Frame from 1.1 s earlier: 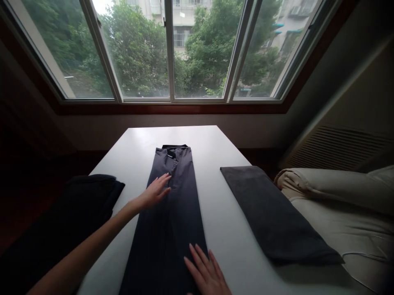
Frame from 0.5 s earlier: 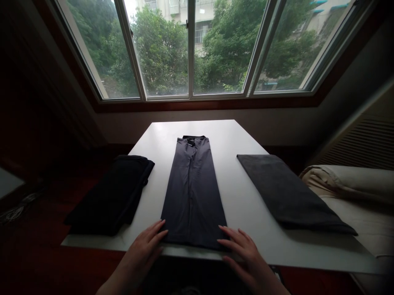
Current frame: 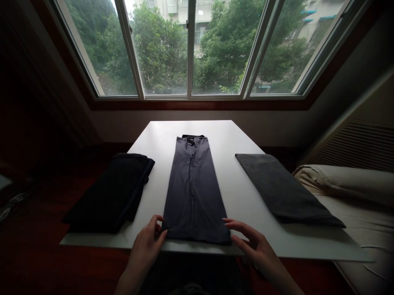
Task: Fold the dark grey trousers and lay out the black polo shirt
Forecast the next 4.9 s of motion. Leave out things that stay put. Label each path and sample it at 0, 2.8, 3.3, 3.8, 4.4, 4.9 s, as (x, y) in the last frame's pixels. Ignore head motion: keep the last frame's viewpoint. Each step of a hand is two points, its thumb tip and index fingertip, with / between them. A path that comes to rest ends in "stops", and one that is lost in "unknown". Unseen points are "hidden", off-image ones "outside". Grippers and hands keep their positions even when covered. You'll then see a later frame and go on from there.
dark grey trousers: (195, 193) (199, 216) (200, 208) (202, 199) (198, 183) (197, 184)
left hand: (165, 231)/(165, 223) (181, 276)/(191, 259) unknown

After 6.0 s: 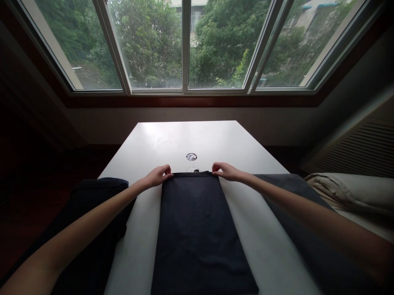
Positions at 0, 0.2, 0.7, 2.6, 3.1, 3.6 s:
dark grey trousers: (199, 231) (199, 231) (199, 229) (296, 126) (365, 145) outside
left hand: (174, 175)/(171, 175) (175, 176)/(172, 175) (172, 174)/(170, 176) (289, 99)/(281, 88) (355, 104)/(345, 94) outside

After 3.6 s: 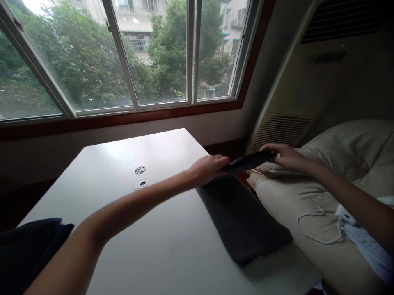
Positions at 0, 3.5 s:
dark grey trousers: (237, 176) (226, 195)

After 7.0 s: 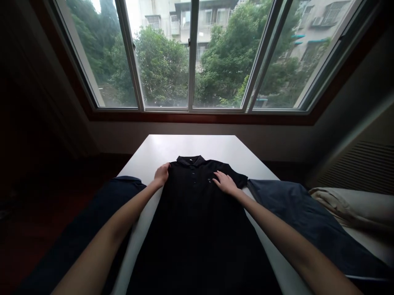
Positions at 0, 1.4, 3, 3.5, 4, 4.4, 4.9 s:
black polo shirt: (197, 229) (198, 244) (196, 227) (193, 216) (192, 211) stops
left hand: (166, 169)/(170, 167) (174, 182)/(171, 174) (209, 246)/(218, 240) (247, 199)/(241, 188) (236, 186)/(236, 182) (215, 175)/(214, 173) (220, 176)/(219, 173)
right hand: (214, 179)/(214, 173) outside/(291, 287) (243, 175)/(248, 175) (246, 165)/(247, 165) (232, 167)/(233, 166) (224, 183)/(224, 175) (240, 196)/(229, 188)

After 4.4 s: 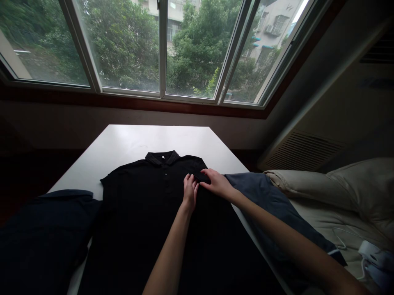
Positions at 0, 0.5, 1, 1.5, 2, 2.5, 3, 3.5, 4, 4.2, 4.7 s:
black polo shirt: (166, 225) (164, 226) (165, 228) (167, 229) (166, 232) (170, 234) (169, 234) (172, 238) (173, 242) (173, 238) (172, 242)
left hand: (192, 175)/(191, 172) (197, 176)/(195, 171) (197, 178)/(192, 171) (196, 181)/(192, 169) (178, 171)/(179, 165) (113, 185)/(105, 182) (106, 182)/(106, 182) (133, 206)/(136, 198) (119, 214)/(126, 205) (118, 219)/(125, 215) (109, 212)/(109, 207)
right hand: (202, 184)/(201, 175) (218, 197)/(206, 189) (204, 182)/(202, 173) (195, 172)/(196, 163) (192, 168)/(194, 161) stops

